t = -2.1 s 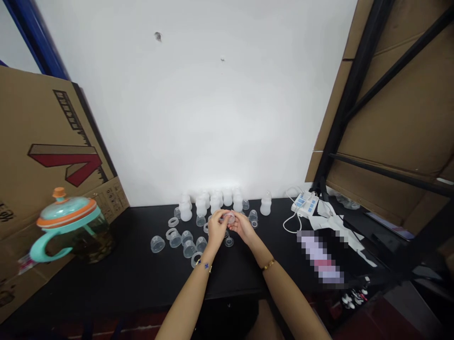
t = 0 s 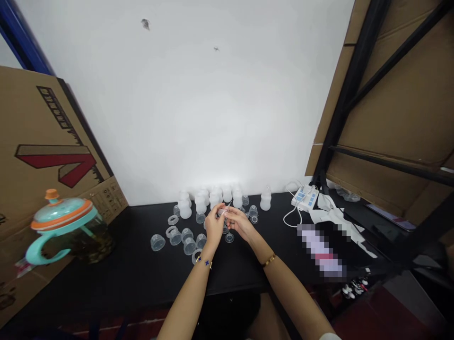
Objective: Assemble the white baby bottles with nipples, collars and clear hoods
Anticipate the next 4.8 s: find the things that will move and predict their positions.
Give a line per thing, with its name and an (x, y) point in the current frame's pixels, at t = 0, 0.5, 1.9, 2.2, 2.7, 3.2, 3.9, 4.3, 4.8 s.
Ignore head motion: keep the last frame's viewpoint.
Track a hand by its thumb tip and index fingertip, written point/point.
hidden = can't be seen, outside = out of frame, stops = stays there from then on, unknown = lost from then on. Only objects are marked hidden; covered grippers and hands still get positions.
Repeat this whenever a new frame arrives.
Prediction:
white collar with clear nipple: (223, 212) (222, 212) (235, 204) (240, 202) stops
white baby bottle: (238, 199) (238, 199) (224, 208) (224, 207) (229, 209) stops
left hand: (222, 212)/(224, 205) (222, 212)/(225, 207) (230, 211)/(223, 200) (230, 210)/(222, 202) (234, 214)/(227, 206) stops
right hand: (224, 214)/(223, 210) (223, 213)/(221, 213) (227, 211)/(229, 206) (238, 199)/(238, 196) stops

